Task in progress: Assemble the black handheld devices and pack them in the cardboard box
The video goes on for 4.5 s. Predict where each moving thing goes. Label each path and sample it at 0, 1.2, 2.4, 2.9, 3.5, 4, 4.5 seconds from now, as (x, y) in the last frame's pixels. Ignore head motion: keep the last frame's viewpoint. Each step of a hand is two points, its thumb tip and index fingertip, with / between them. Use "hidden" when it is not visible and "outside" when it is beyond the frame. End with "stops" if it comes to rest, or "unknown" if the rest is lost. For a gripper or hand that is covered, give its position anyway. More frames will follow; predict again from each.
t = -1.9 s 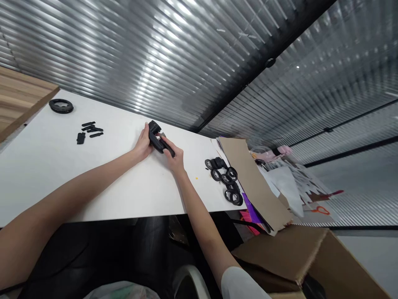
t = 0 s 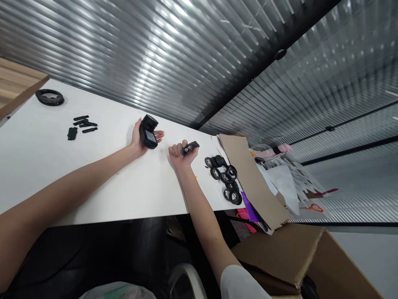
black handheld device body: (148, 132) (153, 133) (155, 134) (155, 135) (154, 135) (155, 136) (157, 136)
dark translucent curved shell: (190, 148) (160, 137) (158, 139) (158, 140) (157, 140) (157, 143) (158, 145)
left hand: (139, 117)/(156, 123) (143, 113)/(155, 123) (147, 117)/(158, 125) (148, 117)/(158, 128) (146, 118)/(156, 129) (159, 118)/(161, 128) (164, 137)/(159, 124)
right hand: (195, 138)/(185, 149) (160, 138)/(160, 132) (165, 138)/(160, 128) (163, 140)/(158, 130) (161, 143)/(157, 132) (160, 140)/(166, 126) (163, 143)/(169, 126)

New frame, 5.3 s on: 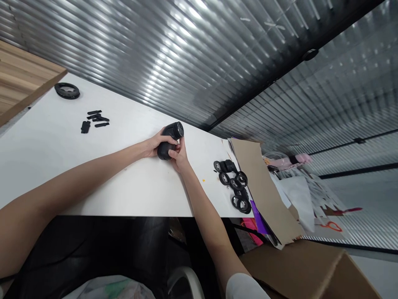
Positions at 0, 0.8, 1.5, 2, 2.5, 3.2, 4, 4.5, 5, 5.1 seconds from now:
black handheld device body: (170, 140) (170, 140) (169, 139) (167, 137) (168, 138) (167, 130) (166, 131) stops
black battery cover: hidden hidden hidden hidden hidden (174, 137) (175, 143) (172, 143) (180, 143) (182, 143)
left hand: (177, 143)/(176, 133) (180, 138)/(178, 133) (182, 138)/(177, 129) (176, 127)/(176, 134) (173, 118)/(177, 135) (168, 118)/(157, 115) (172, 123)/(160, 115) (158, 112)/(163, 120) (155, 110)/(166, 124) (154, 111)/(166, 123)
right hand: (168, 150)/(172, 130) (171, 138)/(177, 136) (173, 134)/(173, 131) (162, 154)/(172, 124) (165, 153)/(175, 127) (182, 133)/(176, 135) (171, 135)/(175, 143) (171, 135)/(170, 140) (179, 133)/(176, 132) (181, 133)/(179, 131)

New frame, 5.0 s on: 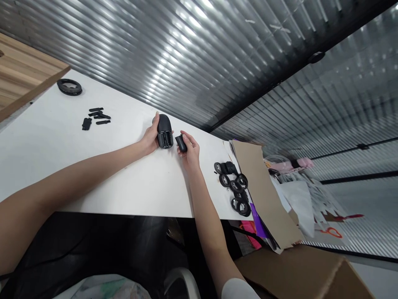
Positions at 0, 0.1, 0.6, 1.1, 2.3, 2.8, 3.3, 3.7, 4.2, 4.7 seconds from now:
black battery cover: (181, 143) (183, 143) (182, 141) (181, 138) (176, 139) (171, 139) stops
left hand: (157, 109)/(167, 123) (156, 110)/(168, 122) (156, 117)/(169, 122) (157, 118)/(169, 122) (158, 116)/(168, 124) stops
right hand: (180, 133)/(178, 132) (183, 133)/(181, 131) (178, 138)/(181, 128) (180, 136)/(184, 125) (171, 141)/(167, 133) (164, 144)/(170, 128) (165, 143)/(174, 125) (166, 142)/(174, 125) (165, 143)/(174, 124) (163, 144)/(177, 124)

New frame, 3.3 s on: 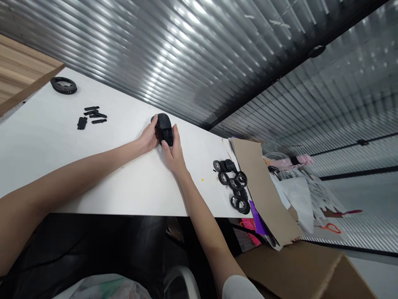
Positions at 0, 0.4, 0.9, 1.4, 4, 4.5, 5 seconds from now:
black battery cover: (168, 137) (169, 137) (169, 137) (171, 137) (180, 147) (183, 143) (171, 143)
right hand: (163, 142)/(173, 123) (164, 141)/(172, 123) (163, 142)/(172, 123) (162, 142)/(176, 122) (178, 129)/(181, 143) (193, 128)/(183, 138) (171, 133)/(173, 128)

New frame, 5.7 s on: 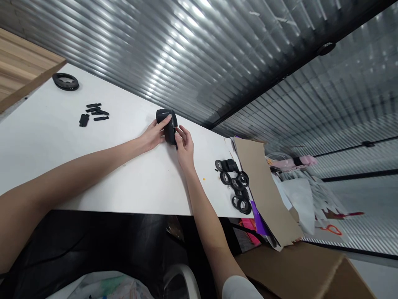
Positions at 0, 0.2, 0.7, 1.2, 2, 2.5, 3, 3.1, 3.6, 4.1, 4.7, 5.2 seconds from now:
black handheld device body: (167, 125) (170, 128) (174, 132) (173, 132) stops
black battery cover: (173, 136) (175, 139) (178, 142) (178, 143) (176, 144) (171, 143) (169, 143) (167, 145) (169, 143) (168, 145) (167, 142) (168, 141)
left hand: (174, 113)/(168, 119) (178, 117)/(169, 120) (182, 123)/(173, 123) (181, 121)/(173, 122) (181, 121)/(176, 123) (177, 115)/(175, 124) (173, 109)/(182, 132) (173, 110)/(182, 133) (175, 113)/(178, 137) (177, 116)/(178, 139) (178, 114)/(179, 139) (175, 112)/(179, 134)
right hand: (176, 133)/(176, 126) (177, 133)/(175, 126) (181, 133)/(179, 123) (182, 132)/(180, 121) (180, 132)/(179, 122) (172, 135)/(173, 125) (167, 141)/(175, 121) (165, 143)/(178, 119) (159, 152)/(184, 120) (157, 154)/(185, 119) (158, 150)/(184, 119) (162, 146)/(183, 119)

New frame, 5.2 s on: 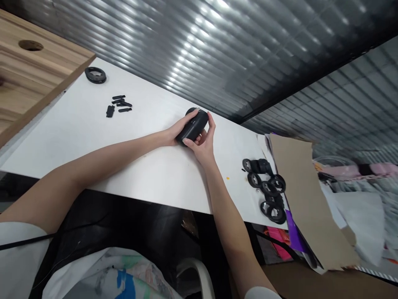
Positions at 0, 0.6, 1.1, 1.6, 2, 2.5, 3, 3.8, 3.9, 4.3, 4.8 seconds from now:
black handheld device body: (193, 126) (190, 128) (185, 119) (181, 120) (180, 121) (180, 121) (185, 123) (191, 131) (193, 132) stops
black battery cover: (190, 135) (188, 136) (181, 127) (179, 127) (178, 128) (178, 129) (183, 131) hidden hidden hidden hidden
black ring cap: (266, 208) (266, 208) (266, 208) (266, 208) (266, 208) (266, 208) (268, 207) (266, 197) (265, 196) (236, 160) (214, 128)
left hand: (201, 104)/(203, 129) (197, 104)/(202, 126) (185, 100)/(194, 119) (181, 98)/(188, 116) (179, 100)/(188, 116) (180, 101)/(189, 116) (189, 108)/(193, 120) (205, 136)/(197, 122) (205, 136)/(198, 122) (210, 137)/(201, 124) (200, 129)/(202, 124)
right hand: (183, 141)/(208, 112) (182, 137)/(204, 111) (105, 187)/(108, 172) (154, 162)/(152, 165) (237, 170)/(235, 167) (269, 209)/(280, 213) (265, 208)/(274, 209) unknown

